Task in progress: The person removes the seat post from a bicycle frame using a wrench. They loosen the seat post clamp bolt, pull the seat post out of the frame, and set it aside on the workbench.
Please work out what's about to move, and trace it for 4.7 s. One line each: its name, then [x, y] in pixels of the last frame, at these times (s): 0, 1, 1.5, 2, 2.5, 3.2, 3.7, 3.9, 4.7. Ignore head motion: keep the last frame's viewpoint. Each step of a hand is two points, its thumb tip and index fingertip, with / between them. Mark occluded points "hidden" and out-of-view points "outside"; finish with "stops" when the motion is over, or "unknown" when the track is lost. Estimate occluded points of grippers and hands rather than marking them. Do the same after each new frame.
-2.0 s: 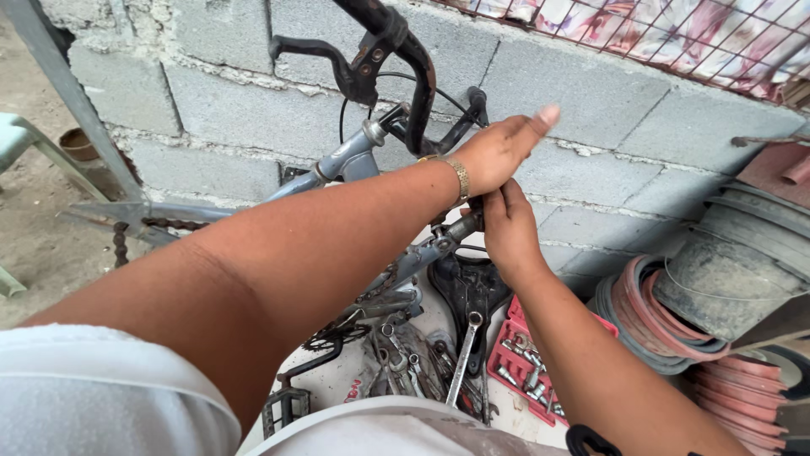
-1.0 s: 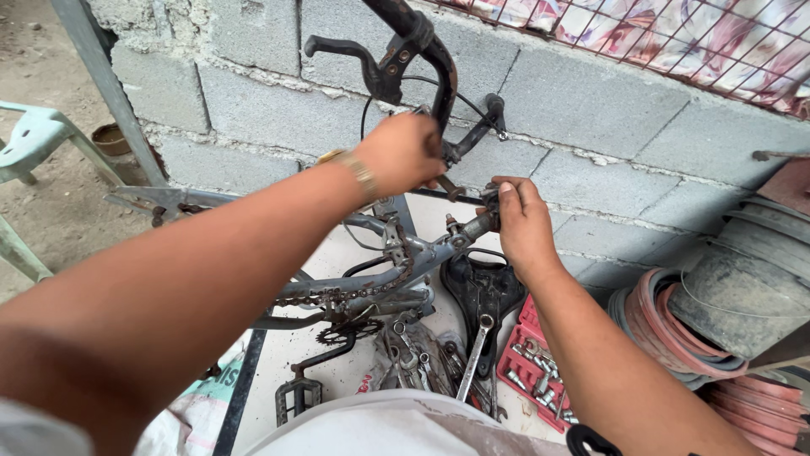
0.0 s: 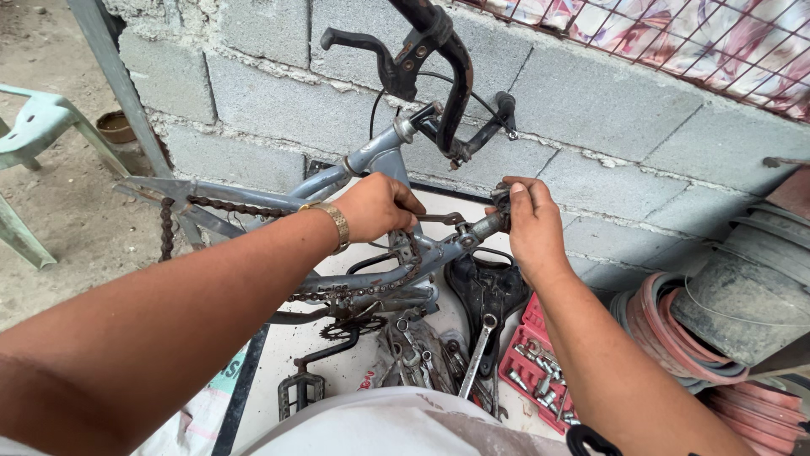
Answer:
rusty offset ring wrench: [427, 218] [449, 215] [452, 216] [491, 197] [529, 178] [516, 173] [501, 158] [496, 146] [423, 212]
left hand: [409, 224]/[417, 214] [439, 212]/[444, 212] [493, 141]/[459, 175] [536, 66]/[577, 111] [556, 189]/[551, 165] [514, 180]/[507, 174] [501, 163]/[495, 162] [503, 152]/[497, 146] [414, 207]/[402, 203]

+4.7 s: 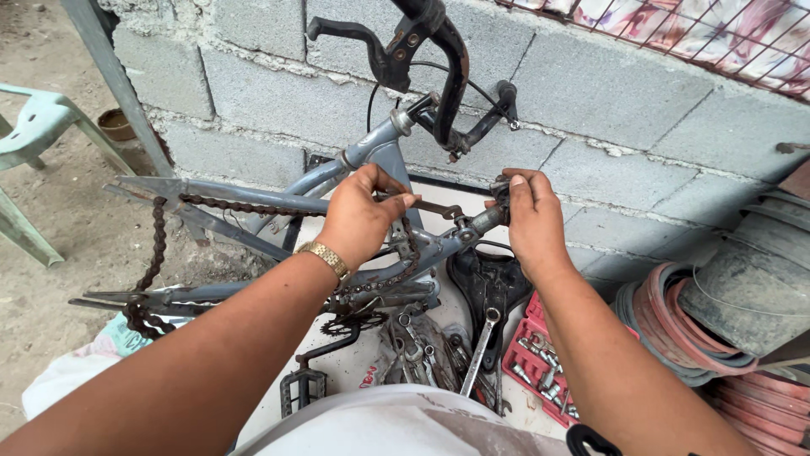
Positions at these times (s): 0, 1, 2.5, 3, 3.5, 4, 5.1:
rusty offset ring wrench: [421, 205] [424, 202] hidden [473, 188] [472, 199] [491, 180] [488, 184]
left hand: [412, 201]/[400, 197] [408, 200]/[404, 195] [573, 114]/[539, 152] [546, 100]/[528, 157] [525, 105]/[525, 145] [464, 214]/[462, 206] [466, 220]/[466, 209]
right hand: [517, 179]/[503, 178] [518, 178]/[505, 177] [517, 176]/[502, 178] [513, 179]/[500, 177] [505, 171]/[514, 145] [511, 152]/[508, 147] [506, 153]/[496, 151]

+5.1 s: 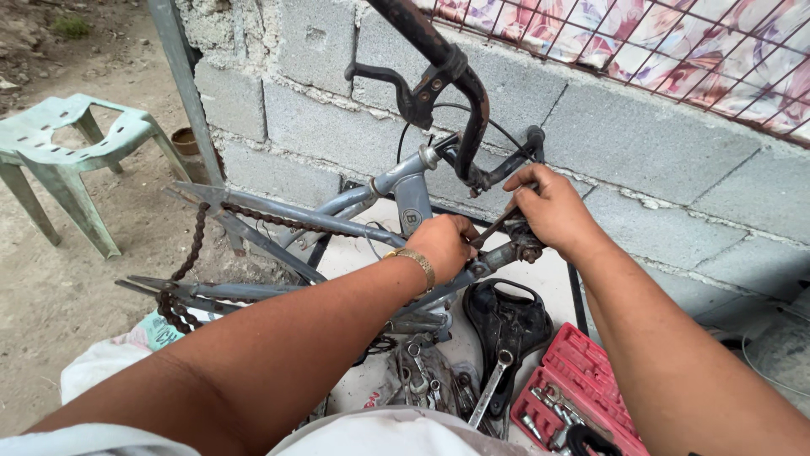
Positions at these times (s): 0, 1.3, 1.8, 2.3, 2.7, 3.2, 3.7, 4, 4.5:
rusty offset ring wrench: [499, 220] [474, 246] [471, 247] [471, 247] [470, 248] [450, 255] [446, 258] [443, 254] [445, 251]
left hand: [472, 253]/[474, 242] [471, 253]/[475, 243] [471, 254]/[473, 243] [464, 248]/[471, 239] [464, 243]/[472, 237] [439, 232]/[462, 225] [433, 239]/[427, 239] [446, 233]/[433, 252] [428, 248]/[434, 258]
right hand: [518, 192]/[509, 189] [504, 264]/[500, 278] [458, 282]/[450, 293] [466, 265]/[462, 266] [466, 252]/[460, 250] [453, 254]/[454, 257] [449, 259]/[440, 260] [448, 255]/[433, 261] [452, 250]/[425, 258]

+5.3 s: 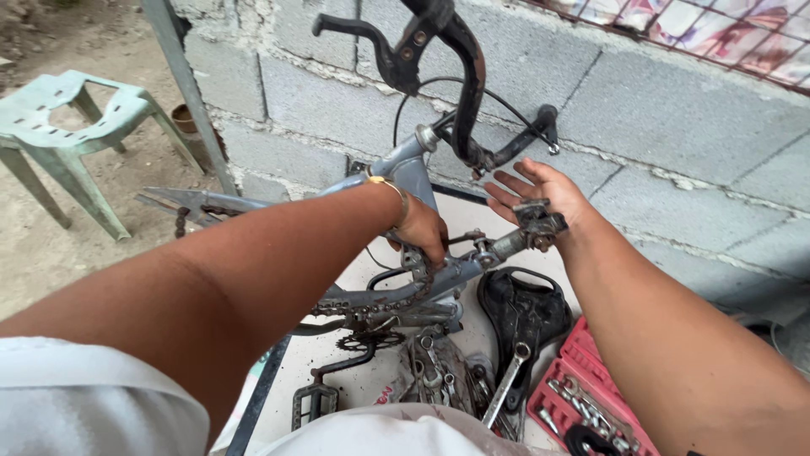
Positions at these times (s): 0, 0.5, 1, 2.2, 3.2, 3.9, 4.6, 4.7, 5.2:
rusty offset ring wrench: [457, 239] [456, 242] [482, 251] [482, 245] [493, 240] [541, 222] [545, 214] [542, 217] [536, 234]
blue-grey bicycle frame with handlebars: [440, 271] [440, 271] [461, 277] [456, 269] [454, 263] stops
left hand: [440, 267]/[440, 254] [434, 273]/[439, 257] [456, 275]/[460, 261] [467, 256]/[460, 246] [472, 241]/[475, 235] [565, 219]/[551, 214] [528, 230]/[516, 239] [525, 231]/[514, 240] [522, 240]/[502, 249]
right hand: [528, 162]/[513, 165] [499, 156]/[498, 155] [542, 159]/[542, 149] [567, 216]/[555, 214] [568, 215]/[555, 214] [578, 223]/[570, 198] [515, 269]/[483, 277] [510, 266]/[483, 274] [495, 265]/[480, 274]

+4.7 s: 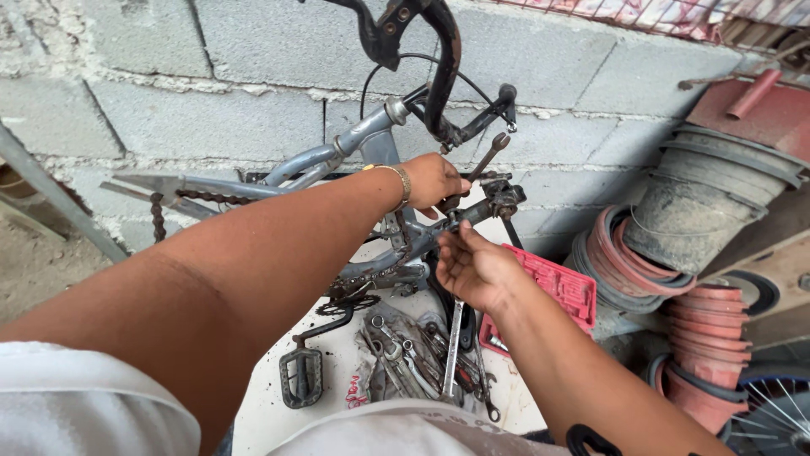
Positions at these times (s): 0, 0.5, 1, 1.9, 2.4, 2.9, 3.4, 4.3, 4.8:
rusty offset ring wrench: [478, 170] [476, 186] [444, 203] [432, 207] [443, 204] [443, 179] [471, 172] [464, 197] [438, 217]
left hand: [470, 185]/[461, 197] [467, 194]/[452, 208] [454, 191]/[450, 208] [425, 214]/[428, 210] [424, 199]/[425, 185] [475, 180]/[456, 197] [508, 132]/[484, 180] [466, 187]/[497, 175] [427, 226]/[436, 228]
right hand: [466, 220]/[445, 234] [453, 223]/[443, 235] [450, 225]/[441, 238] [450, 229]/[447, 243] stops

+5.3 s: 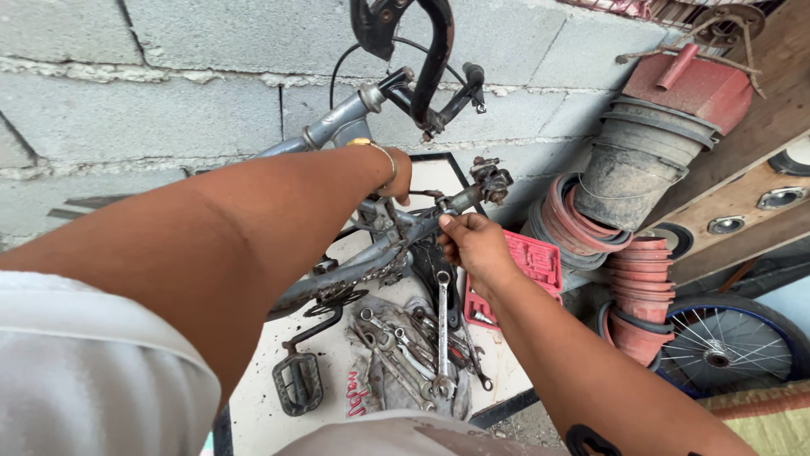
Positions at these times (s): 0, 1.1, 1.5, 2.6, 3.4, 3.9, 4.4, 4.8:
rusty offset ring wrench: [419, 193] [461, 169] [466, 169] [416, 188] [440, 167] [466, 159] [456, 175] [416, 193]
left hand: [406, 205]/[392, 187] [496, 141]/[477, 149] [498, 152]/[480, 165] [396, 196]/[390, 194] [454, 158]/[452, 152] [495, 122]/[507, 129] [473, 161]/[489, 144] [424, 184]/[419, 201]

